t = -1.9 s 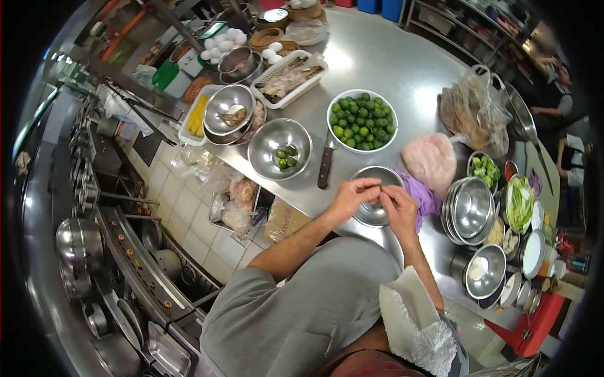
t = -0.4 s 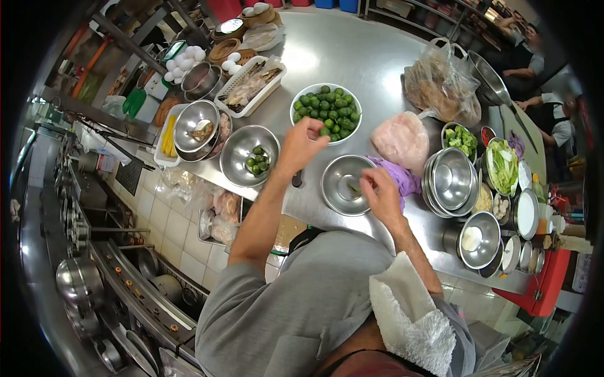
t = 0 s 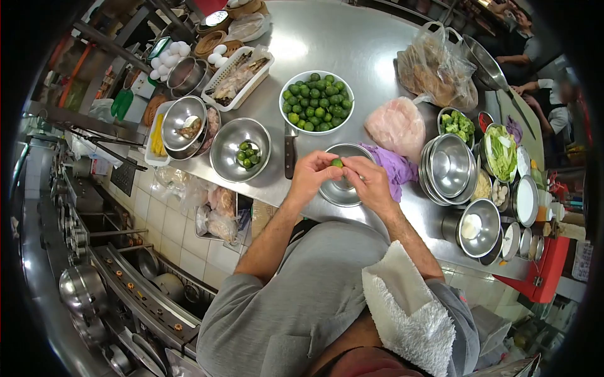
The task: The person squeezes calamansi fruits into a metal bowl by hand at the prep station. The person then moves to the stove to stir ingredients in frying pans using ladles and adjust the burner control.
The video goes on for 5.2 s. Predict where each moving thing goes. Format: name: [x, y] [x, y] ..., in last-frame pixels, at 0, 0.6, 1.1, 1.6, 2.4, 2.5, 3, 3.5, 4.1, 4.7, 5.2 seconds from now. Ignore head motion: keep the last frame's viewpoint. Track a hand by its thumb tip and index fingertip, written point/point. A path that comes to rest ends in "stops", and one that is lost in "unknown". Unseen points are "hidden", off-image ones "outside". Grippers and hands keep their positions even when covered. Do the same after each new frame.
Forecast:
small green calamansi: [337, 163] [344, 177] [345, 172] [282, 156] hidden hidden hidden hidden hidden hidden hidden
small green calamansi: hidden hidden hidden hidden [322, 115] [331, 128] [341, 174] [345, 179] [338, 176] [267, 151] hidden
left hand: [339, 168]/[337, 155] [347, 179]/[345, 172] [341, 169]/[341, 166] [291, 155]/[285, 150] [327, 120]/[320, 108] [335, 136]/[331, 122] [343, 177]/[344, 163] [345, 182]/[347, 171] [340, 180]/[342, 168] [278, 152]/[271, 142] [298, 122]/[287, 112]
right hand: [346, 168]/[344, 158] [351, 180]/[348, 175] [352, 174]/[349, 170] [356, 177]/[356, 174] [361, 172]/[360, 165] [360, 162]/[359, 155] [350, 172]/[346, 171] [350, 180]/[351, 181] [346, 176]/[343, 173] [354, 176]/[354, 173] [352, 181]/[352, 177]

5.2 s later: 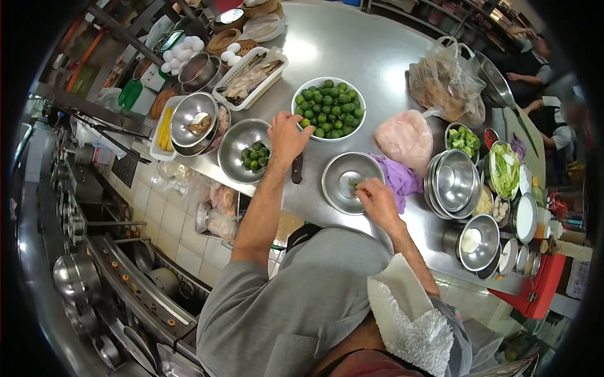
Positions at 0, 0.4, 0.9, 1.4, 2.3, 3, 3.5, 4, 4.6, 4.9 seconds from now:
small green calamansi: [305, 123] [349, 161] [353, 178] [354, 180] hidden hidden hidden hidden hidden hidden
left hand: [310, 127]/[300, 117] [349, 166]/[349, 150] [354, 183]/[357, 169] [354, 184]/[355, 169] [327, 226]/[357, 346] [466, 369]/outside outside outside outside [512, 356]/[511, 364]
right hand: [360, 190]/[360, 186] [359, 167]/[354, 162] [360, 180]/[354, 187] [362, 180]/[356, 185] [377, 219]/[376, 215] [420, 319]/[420, 316] [418, 360]/[418, 358] [411, 374]/[410, 372] outside outside

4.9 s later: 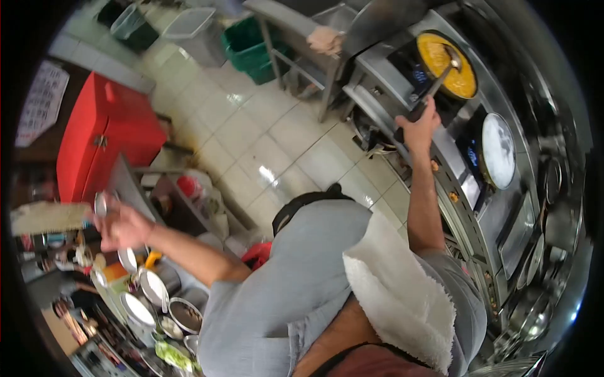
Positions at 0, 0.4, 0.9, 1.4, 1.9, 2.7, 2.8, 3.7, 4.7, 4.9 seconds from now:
steel ladle with dark wooden handle: [432, 90] [455, 111] [452, 117] [453, 106] [448, 110] [451, 104] [455, 107] [461, 108] [463, 111] [456, 112]
left hand: [103, 239]/[92, 197] [280, 148]/[278, 146] [298, 136]/[294, 140] [349, 118]/[348, 116] [281, 133]/[276, 136] [431, 103]/[424, 94] [426, 102]/[422, 92] [320, 135]/[312, 133] [296, 135]/[291, 134] [297, 133]/[291, 132]
right hand: [401, 116]/[429, 95] [442, 144]/[463, 125] [445, 160]/[461, 142] [437, 125]/[454, 119] [432, 152]/[454, 139] [439, 141]/[458, 123] [443, 146]/[461, 129] [444, 151]/[466, 135] [449, 141]/[466, 129] [443, 156]/[461, 142]

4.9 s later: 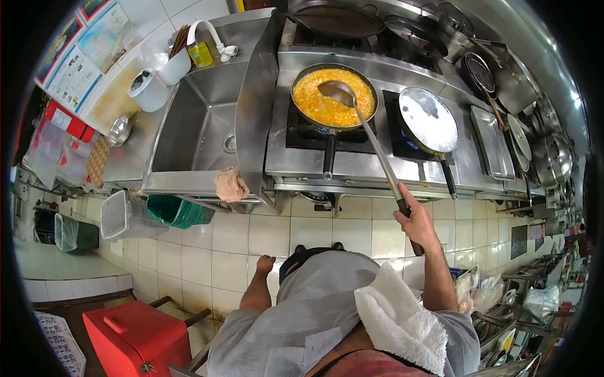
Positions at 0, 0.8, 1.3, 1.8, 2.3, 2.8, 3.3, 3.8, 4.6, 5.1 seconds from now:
steel ladle with dark wooden handle: [379, 153] [371, 150] [371, 158] [357, 141] stops
left hand: [275, 255]/[270, 256] [256, 264]/[253, 265] [249, 286]/[246, 285] [235, 301]/[232, 301] [183, 267]/[183, 268] [188, 259]/[187, 258] [196, 235]/[196, 234] [337, 257]/[339, 249] [363, 231]/[355, 231] [382, 253]/[377, 252]
right hand: [399, 213]/[404, 183] [369, 203]/[384, 174] [378, 209]/[383, 181] [355, 185]/[361, 159] [360, 248]/[384, 250] [311, 257]/[324, 245] [354, 330]/[370, 330] [403, 292]/[406, 288] [496, 166]/[492, 164] [514, 94]/[504, 89]

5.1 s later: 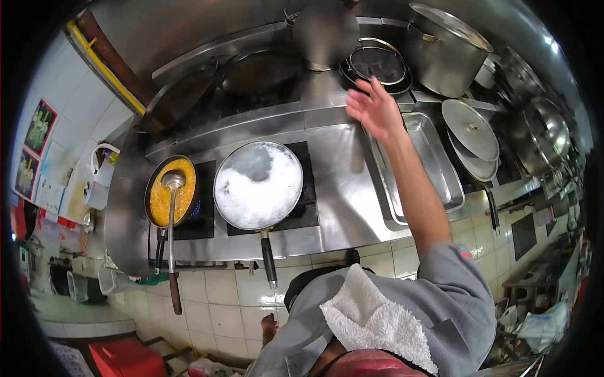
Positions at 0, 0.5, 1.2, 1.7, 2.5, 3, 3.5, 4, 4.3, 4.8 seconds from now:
large steel ladle with brown wooden handle: hidden hidden [344, 4] [356, 10] [379, 4] [436, 48] [436, 97] [335, 224] [320, 244] [308, 250]
wire strainer with wooden handle: [312, 16] [312, 16] [312, 16] [319, 6] outside [318, 15] [319, 23] stops
left hand: [279, 314]/[275, 312] [296, 304]/[296, 307] [320, 42]/[320, 54] [330, 20]/[333, 22] [331, 23]/[333, 22] [339, 33]/[342, 40] [246, 86]/[233, 75] [240, 310]/[242, 310] [281, 353]/[281, 353] [258, 320]/[257, 317]
right hand: [374, 77]/[356, 81] [350, 27]/[335, 39] outside/[345, 3] [352, 6]/[360, 7] [380, 35]/[380, 25] [436, 114]/[447, 85] [427, 192]/[433, 157] [357, 286]/[359, 254] [345, 293]/[348, 258] [332, 295]/[338, 258]

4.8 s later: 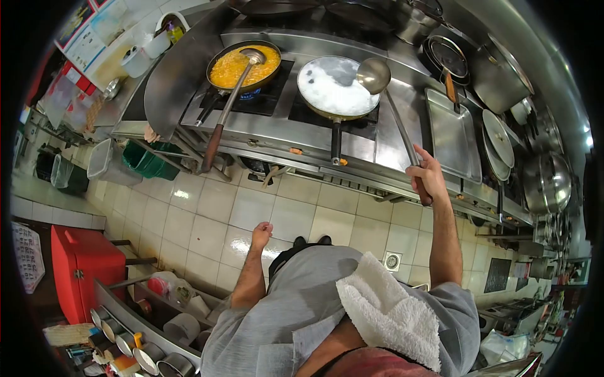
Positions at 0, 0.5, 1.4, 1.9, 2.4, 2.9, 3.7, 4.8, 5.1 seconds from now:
large steel ladle with brown wooden handle: [400, 125] [381, 135] [359, 137] [135, 79] [167, 80] [323, 102] [316, 112] [380, 132] [366, 140]
left hand: [270, 222]/[268, 221] [265, 263]/[263, 263] [261, 255]/[261, 257] [206, 242]/[206, 243] [220, 273]/[221, 270] [227, 219]/[227, 220] [227, 223]/[226, 224] [235, 221]/[234, 223] [237, 220]/[235, 221]
right hand: [410, 167]/[415, 145] [400, 178]/[399, 155] [396, 171]/[385, 150] [141, 93]/[150, 75] [178, 106]/[185, 86] [320, 151]/[335, 128] [323, 157]/[332, 135] [381, 182]/[391, 160] [373, 193]/[380, 168]

